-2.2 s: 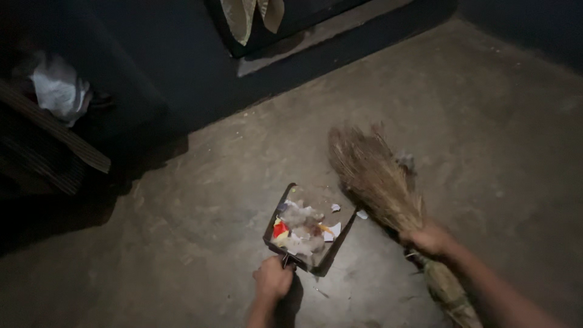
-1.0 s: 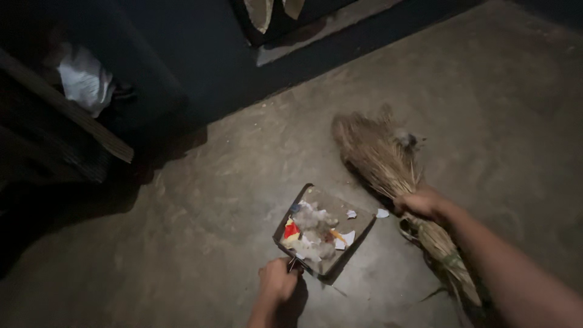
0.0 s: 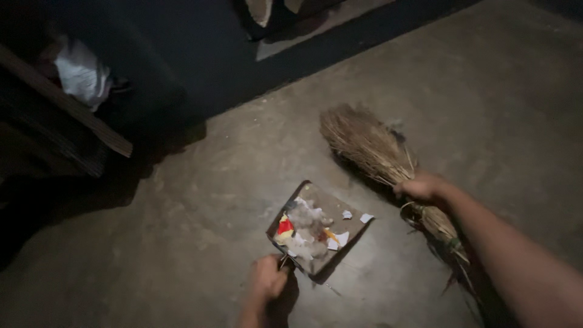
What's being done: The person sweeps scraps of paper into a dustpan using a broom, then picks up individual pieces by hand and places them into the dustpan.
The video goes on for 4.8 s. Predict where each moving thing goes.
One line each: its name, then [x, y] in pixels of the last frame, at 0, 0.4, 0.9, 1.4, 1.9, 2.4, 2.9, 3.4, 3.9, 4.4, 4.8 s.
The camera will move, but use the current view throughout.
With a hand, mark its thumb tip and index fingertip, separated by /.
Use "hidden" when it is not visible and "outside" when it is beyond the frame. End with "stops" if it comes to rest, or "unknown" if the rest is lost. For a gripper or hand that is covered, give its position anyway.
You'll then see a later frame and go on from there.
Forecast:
straw hand broom: [401, 178] [374, 162] [439, 179] [415, 214] [417, 202] [398, 208] [409, 198] [390, 199] [392, 210] [396, 204] [398, 198]
dark dustpan: [318, 230] [332, 237] [334, 228] [329, 228] [330, 226] [324, 224] [325, 222] [314, 217] [316, 215] [318, 217] [307, 210]
white paper scrap: [366, 218] [366, 218] [366, 218] [382, 232] [367, 230] [362, 230] [362, 224] [349, 212] [352, 211] [356, 210] [343, 198]
gray lint clump: [395, 130] [359, 119] [371, 127] [386, 136] [403, 147] [402, 150] [402, 153] [395, 157] [387, 163] [400, 163] [399, 157]
left hand: [288, 269]/[288, 263] [297, 273]/[296, 270] [304, 264]/[301, 259] [302, 265]/[300, 260] [299, 262]/[297, 256] [296, 260]/[293, 254] [303, 253]/[296, 250] [305, 250]/[298, 251] [307, 249]/[299, 249] [306, 249]/[299, 250] [302, 245]/[294, 248]
right hand: [396, 191]/[401, 198] [392, 182]/[397, 178] [441, 193]/[438, 196] [419, 230]/[418, 236] [415, 214]/[414, 214] [404, 227]/[403, 232] [407, 212]/[406, 220] [393, 214]/[390, 217] [389, 224]/[391, 225] [388, 218]/[384, 221] [396, 213]/[396, 218]

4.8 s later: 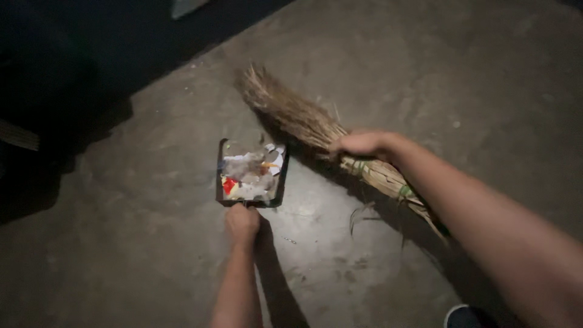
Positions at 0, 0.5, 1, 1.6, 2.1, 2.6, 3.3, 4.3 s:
straw hand broom: [332, 141] [325, 140] [325, 141] [319, 140] [315, 146] [327, 142] [311, 153] [309, 158]
dark dustpan: [251, 173] [251, 175] [248, 176] [245, 178] [240, 175] [239, 176] [242, 182] [240, 184]
white paper scrap: [280, 150] [280, 151] [278, 152] [276, 153] [271, 151] [267, 148] hidden hidden
gray lint clump: [330, 102] [327, 94] [322, 93] [315, 92] [296, 114] [325, 92] [295, 118] [293, 120]
left hand: [252, 208]/[246, 213] [251, 210]/[244, 214] [251, 210]/[245, 213] [249, 214]/[243, 215] [248, 215]/[242, 216] [252, 210]/[247, 213] [244, 218]/[238, 218] [241, 218]/[236, 216]
right hand: [332, 156]/[333, 161] [323, 158]/[328, 158] [329, 159]/[331, 161] [319, 156]/[326, 157] [328, 167]/[333, 171] [320, 151]/[329, 151] [325, 168]/[324, 168] [319, 172]/[320, 174]

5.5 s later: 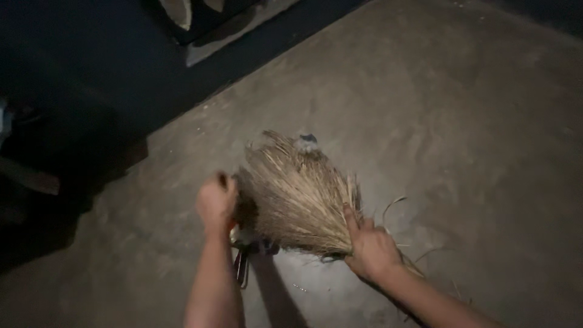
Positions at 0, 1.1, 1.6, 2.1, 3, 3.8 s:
straw hand broom: [332, 228] [326, 216] [328, 215] [329, 213] [325, 220] [333, 196]
gray lint clump: [306, 145] [294, 156] [295, 166] hidden hidden [251, 227]
left hand: [234, 181]/[226, 180] [289, 157]/[282, 157] [292, 169]/[288, 158] [288, 182]/[285, 176] [230, 237]/[225, 237] [238, 216]/[220, 197]
right hand: [352, 261]/[352, 206] [316, 246]/[309, 191] [318, 238]/[310, 192] [322, 239]/[311, 188] [324, 243]/[313, 192] [332, 220]/[333, 178]

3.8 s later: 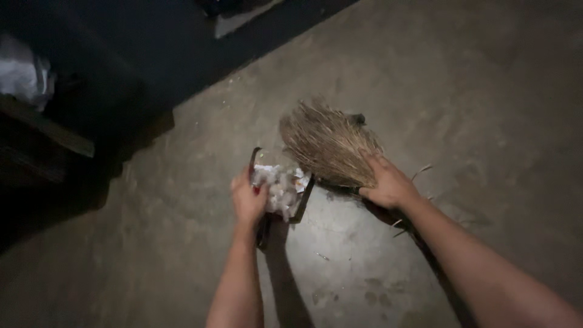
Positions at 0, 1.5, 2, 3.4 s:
left hand: [266, 184]/[250, 165] [292, 174]/[294, 173] [274, 173]/[268, 162] [250, 170]/[245, 169]

